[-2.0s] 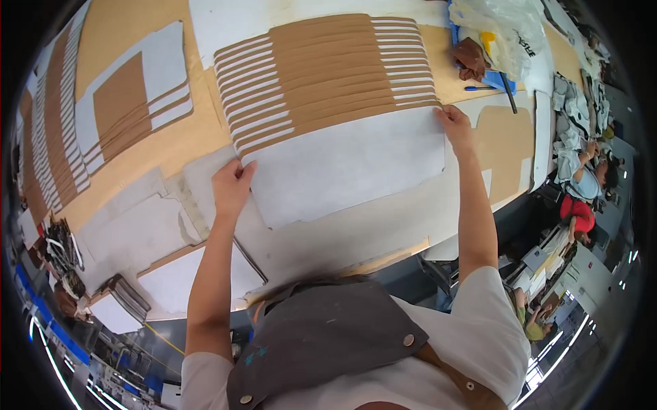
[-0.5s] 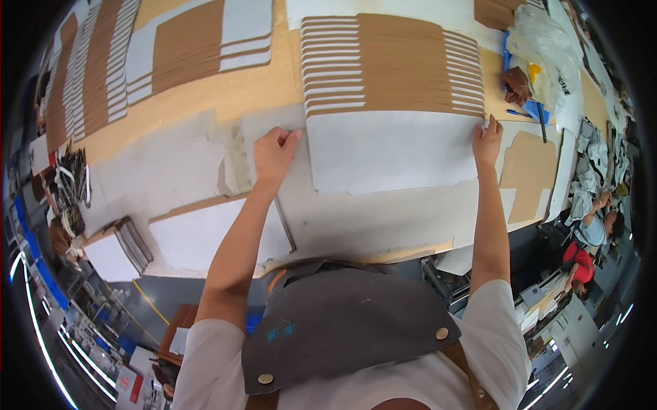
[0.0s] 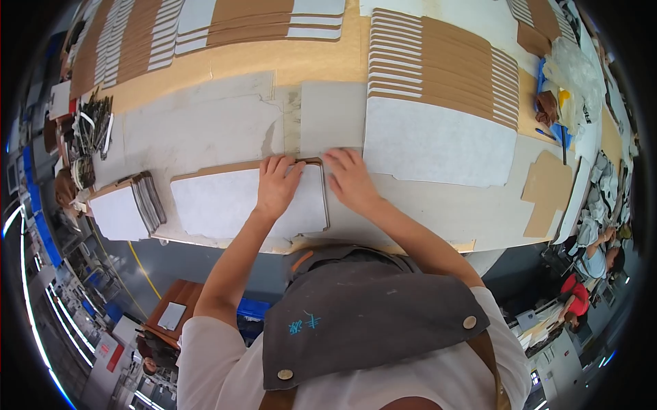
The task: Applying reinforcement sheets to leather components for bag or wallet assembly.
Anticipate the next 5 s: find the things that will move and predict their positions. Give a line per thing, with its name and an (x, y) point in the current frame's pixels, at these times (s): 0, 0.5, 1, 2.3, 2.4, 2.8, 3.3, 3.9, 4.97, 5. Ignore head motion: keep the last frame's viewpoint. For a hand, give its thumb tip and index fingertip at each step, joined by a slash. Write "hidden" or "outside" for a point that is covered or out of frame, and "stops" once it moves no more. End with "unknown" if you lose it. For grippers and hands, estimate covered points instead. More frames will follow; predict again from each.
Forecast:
brown leather panel with white backing: (246, 199) (243, 202) (241, 202) (449, 151) (447, 150) (448, 154) (449, 151) (448, 151) stops
left hand: (298, 174)/(302, 163) (295, 175)/(298, 165) (299, 179)/(300, 174) (360, 114)/(355, 113) (356, 115)/(351, 119) (367, 120)/(358, 129) (363, 119)/(347, 128) (361, 116)/(349, 125) stops
right hand: (334, 178)/(327, 157) (315, 177)/(321, 177) (309, 180)/(321, 179) (507, 143)/(505, 148) stops

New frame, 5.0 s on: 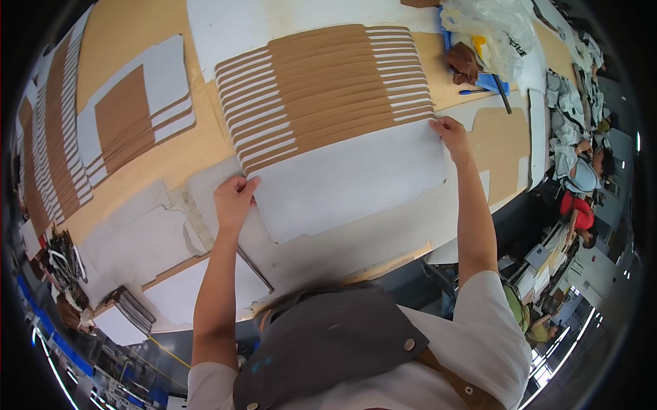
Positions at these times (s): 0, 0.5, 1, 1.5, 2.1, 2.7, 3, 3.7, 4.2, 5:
brown leather panel with white backing: (198, 289) (198, 289) (198, 289) (198, 289) (198, 289) (203, 298) (211, 302) (353, 186) stops
left hand: (258, 179)/(252, 188) (257, 179)/(251, 190) (234, 213)/(227, 206) (236, 255)/(229, 242) (229, 244)/(226, 241) (201, 276)/(196, 274) (160, 298)/(157, 292) (262, 198)/(257, 195) (265, 203)/(262, 208) (268, 194)/(257, 211)
right hand: (430, 122)/(433, 126) (429, 122)/(436, 120) (417, 129)/(420, 113) (253, 256)/(237, 242) (252, 248)/(238, 233) (238, 275)/(238, 271) (245, 288)/(246, 282) (433, 139)/(435, 145) (433, 134)/(437, 143) (434, 124)/(437, 132)

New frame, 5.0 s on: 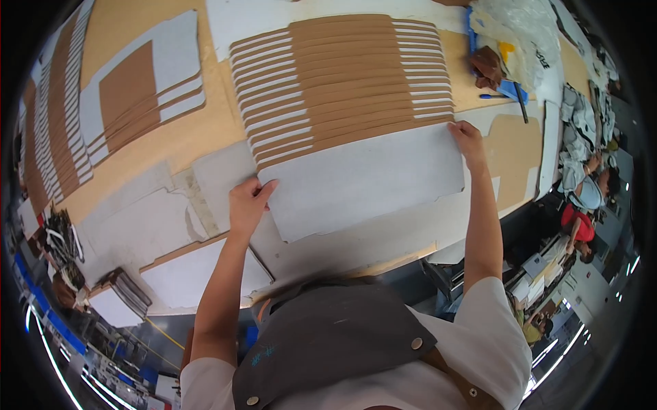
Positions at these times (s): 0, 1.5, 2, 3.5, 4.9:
brown leather panel with white backing: (366, 180) (367, 181) (368, 182) (359, 185) (357, 158)
brown leather panel with white backing: (199, 274) (199, 274) (199, 274) (199, 274) (266, 263)
left hand: (276, 182)/(263, 198) (271, 178)/(266, 192) (276, 177)/(269, 191) (272, 178)/(266, 192) (185, 275)/(181, 272)
right hand: (449, 125)/(451, 133) (446, 128)/(450, 133) (450, 128)/(452, 133) (402, 144)/(407, 121) (373, 202)/(372, 203)

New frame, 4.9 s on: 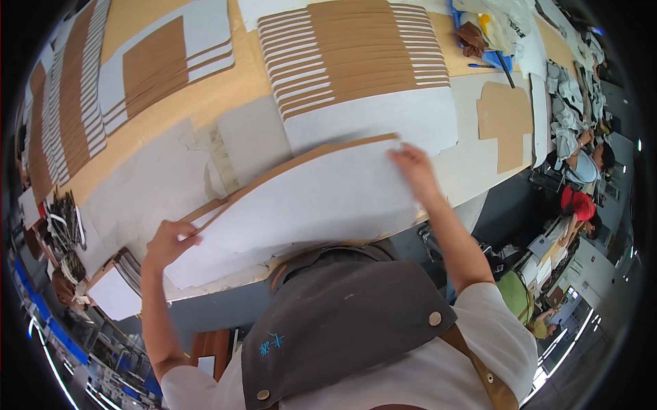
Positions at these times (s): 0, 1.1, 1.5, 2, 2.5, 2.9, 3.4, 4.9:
brown leather panel with white backing: (293, 205) (384, 144) (382, 143) (380, 145) (382, 145) (375, 147) (379, 141) hidden
brown leather panel with white backing: hidden (214, 240) (214, 240) (214, 240) (214, 240) (214, 240) (214, 240) (385, 152)
left hand: (199, 241)/(194, 237) (293, 139)/(283, 152) (292, 139)/(283, 151) (290, 140)/(281, 153) (292, 137)/(287, 147) (287, 142)/(280, 152) (251, 203)/(248, 188) (304, 149)/(295, 146)
right hand: (389, 154)/(388, 157) (445, 103)/(449, 109) (447, 102)/(448, 105) (444, 100)/(448, 105) (449, 101)/(450, 106) (445, 107)/(447, 92) (310, 176)/(294, 161) (455, 112)/(456, 117)

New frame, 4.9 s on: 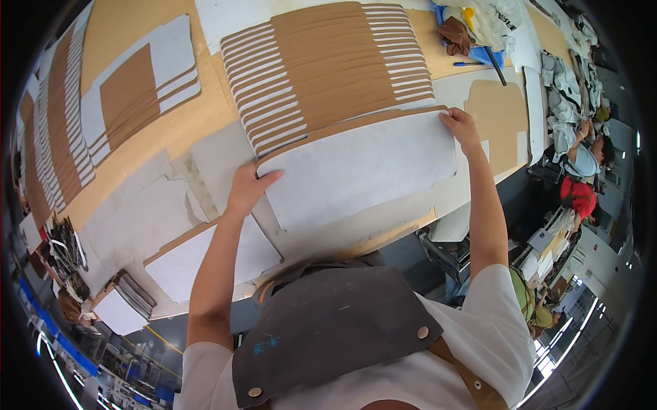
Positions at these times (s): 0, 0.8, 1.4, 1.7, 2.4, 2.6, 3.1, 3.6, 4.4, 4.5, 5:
brown leather panel with white backing: (203, 259) (203, 259) (203, 259) (203, 259) (203, 259) (203, 259) (203, 259) (208, 264) (362, 175) stops
left hand: (279, 170)/(271, 166) (278, 171)/(265, 186) (276, 170)/(264, 186) (275, 171)/(265, 187) (272, 171)/(261, 186) (233, 191)/(225, 191) (246, 211)/(242, 204) (228, 235)/(222, 228) (285, 179)/(269, 185) (277, 172)/(265, 176) (279, 173)/(267, 179)
right hand: (440, 115)/(441, 119) (431, 110)/(433, 113) (431, 110)/(434, 113) (433, 110)/(436, 113) (433, 111)/(436, 106) (431, 109)/(433, 98) (259, 212)/(250, 201) (254, 224)/(252, 219) (436, 113)/(435, 113) stops

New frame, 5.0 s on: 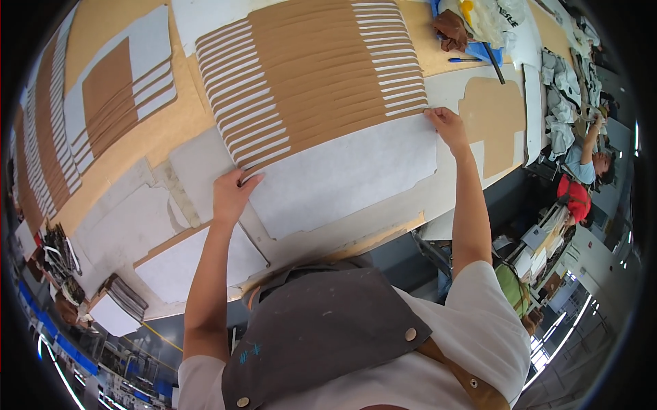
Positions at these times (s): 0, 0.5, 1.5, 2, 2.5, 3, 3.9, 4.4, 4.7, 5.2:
brown leather panel with white backing: (346, 175) (349, 174) (349, 176) (347, 176) (334, 183) (334, 183) (334, 183) hidden hidden hidden
brown leather panel with white backing: (192, 261) (192, 261) (192, 261) (192, 261) (192, 261) (192, 261) (213, 284) (349, 200) (346, 176) (352, 179)
left hand: (260, 177)/(248, 183) (259, 177)/(246, 187) (260, 173)/(247, 188) (260, 172)/(247, 189) (228, 213)/(221, 203) (230, 213)/(228, 210) (171, 276)/(168, 272) (259, 206)/(240, 209) (260, 194)/(255, 196) (263, 188)/(248, 202)
right hand: (426, 112)/(427, 115) (424, 119)/(427, 126) (429, 120)/(431, 126) (429, 119)/(432, 124) (396, 128)/(393, 109) (245, 217)/(238, 209) (248, 279)/(248, 273) (432, 136)/(433, 132) (426, 123)/(429, 126) (428, 123)/(434, 131)

